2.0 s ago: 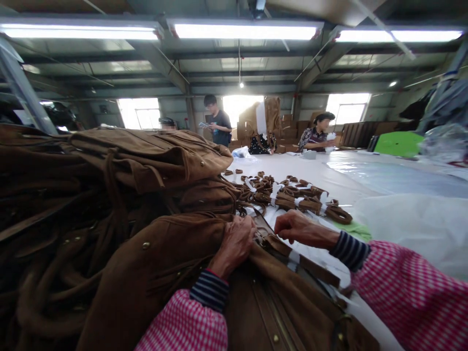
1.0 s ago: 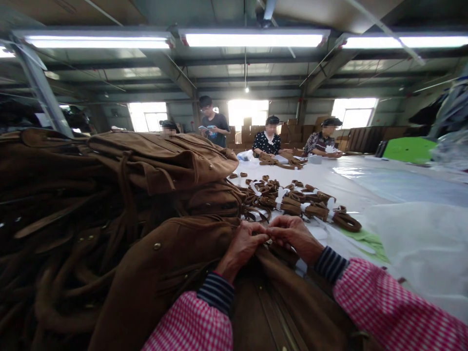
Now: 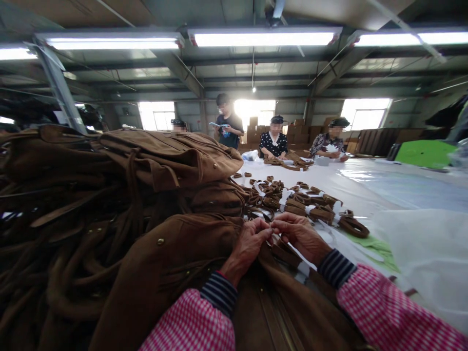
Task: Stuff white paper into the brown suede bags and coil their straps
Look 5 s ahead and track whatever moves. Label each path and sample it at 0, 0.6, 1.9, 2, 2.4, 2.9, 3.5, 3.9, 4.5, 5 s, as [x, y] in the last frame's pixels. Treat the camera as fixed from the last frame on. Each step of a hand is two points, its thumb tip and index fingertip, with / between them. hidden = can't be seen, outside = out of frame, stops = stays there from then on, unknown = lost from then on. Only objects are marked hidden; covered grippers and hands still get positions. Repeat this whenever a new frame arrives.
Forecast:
brown suede bag: [223, 285] [225, 284] [217, 263] [218, 260] [214, 251] [233, 302] [261, 301] [264, 287] [223, 270] [243, 281]
coiled brown strap with white band: [302, 272] [302, 272] [302, 272] [302, 272] [306, 273] [311, 274] [314, 239] hidden hidden hidden
left hand: [278, 229]/[272, 235] [275, 230]/[272, 237] [271, 226]/[269, 236] [271, 226]/[268, 236] [273, 227]/[268, 238] [265, 253]/[282, 249] [271, 253]/[282, 261] [277, 235]/[289, 240] [284, 254]/[279, 237] [260, 215]/[255, 215]
right hand: [275, 222]/[275, 223] [277, 220]/[275, 221] [270, 225]/[273, 231] [270, 224]/[273, 231] [269, 226]/[272, 232] [321, 273]/[314, 261] [324, 249]/[312, 239] [296, 273]/[288, 262] [292, 249]/[292, 255] [294, 259]/[285, 250]

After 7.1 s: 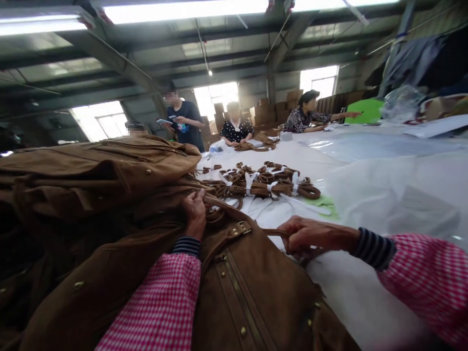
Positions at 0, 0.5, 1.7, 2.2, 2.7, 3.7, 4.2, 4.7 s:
brown suede bag: [208, 288] [213, 304] [190, 345] [196, 310] [185, 280] [201, 290] [223, 276] [227, 279]
left hand: [205, 185]/[205, 194] [307, 273]/[298, 262] outside outside [316, 298]/[310, 294] outside/[335, 350] [356, 316]/[316, 329] outside
right hand: [290, 247]/[289, 251] [318, 254]/[302, 246] [298, 263]/[303, 271] [288, 253]/[298, 261] [308, 273]/[299, 276] [302, 267]/[302, 274] [310, 275]/[316, 280] [305, 263]/[301, 265]

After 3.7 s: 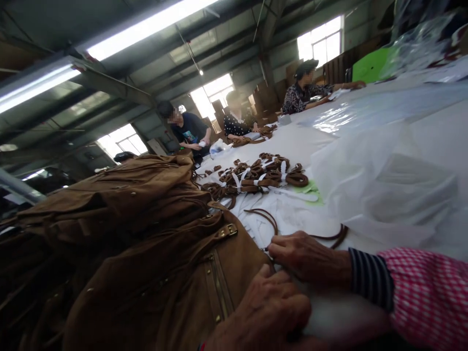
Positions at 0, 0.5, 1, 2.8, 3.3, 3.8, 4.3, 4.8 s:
brown suede bag: [179, 288] [183, 281] [188, 283] [207, 294] [196, 297] [185, 299] [198, 300] [202, 298]
left hand: outside/[294, 331] [293, 305]/[264, 316] [317, 336]/[293, 339] [274, 265]/[270, 265] unknown
right hand: [278, 259]/[279, 265] [283, 266]/[286, 271] [277, 255]/[274, 258] [286, 273]/[283, 278] unknown

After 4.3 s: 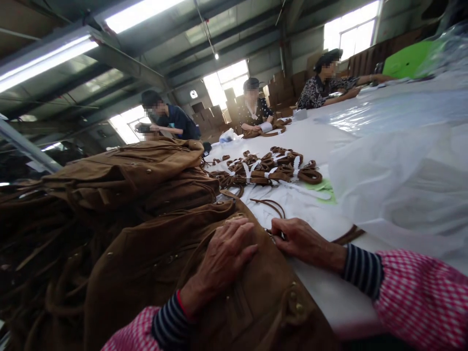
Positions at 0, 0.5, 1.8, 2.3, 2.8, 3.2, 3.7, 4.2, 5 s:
brown suede bag: [201, 278] [206, 276] hidden hidden [119, 121] [130, 144] stops
brown suede bag: [132, 171] [132, 171] [132, 171] [132, 171] [132, 171] [138, 190] [135, 211] [162, 230] [163, 242]

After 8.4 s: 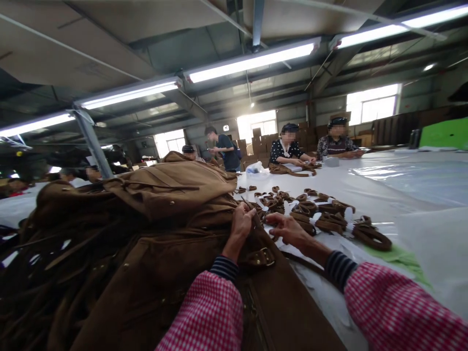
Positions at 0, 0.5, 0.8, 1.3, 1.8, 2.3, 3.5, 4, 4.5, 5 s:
brown suede bag: [219, 297] [216, 299] [223, 322] [241, 339] outside outside [199, 293] [205, 295] [209, 297] [214, 301]
left hand: [257, 209]/[252, 213] [253, 200]/[246, 207] [251, 206]/[246, 211] [314, 278]/[308, 286] [324, 311]/[308, 307] [286, 309]/[265, 322] [263, 298]/[259, 308] [225, 318]/[267, 302] [237, 333]/[274, 316] [248, 328]/[274, 332]
right hand: [271, 232]/[265, 221] [275, 230]/[275, 228] [334, 305]/[333, 302] [331, 303]/[327, 307] [334, 296]/[332, 305] [301, 293]/[291, 292] [257, 278]/[252, 272] [289, 330]/[293, 332] [388, 240]/[382, 243] [395, 250]/[396, 261]

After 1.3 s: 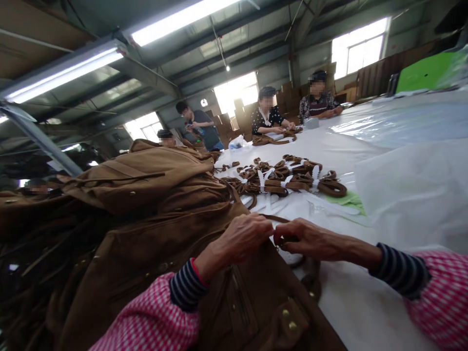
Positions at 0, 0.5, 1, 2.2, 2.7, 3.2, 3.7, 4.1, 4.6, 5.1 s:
brown suede bag: [212, 291] [212, 303] [194, 306] [177, 267] [182, 267] [188, 267] [190, 269] [180, 292] [181, 301] [184, 280]
left hand: [273, 233]/[269, 240] [278, 255]/[269, 255] [246, 262]/[232, 274] [231, 258]/[230, 265] [205, 278]/[237, 259] [216, 286]/[244, 268] [222, 281]/[241, 279] [219, 290]/[233, 285] [210, 292]/[235, 283] [218, 277]/[233, 278]
right hand: [286, 248]/[282, 252] [283, 244]/[283, 250] [268, 246]/[261, 247] [232, 243]/[228, 239] [255, 274]/[257, 275] [340, 189]/[336, 193] [345, 196]/[346, 204] [347, 198]/[351, 205] [352, 193]/[366, 194] [345, 191]/[347, 196]

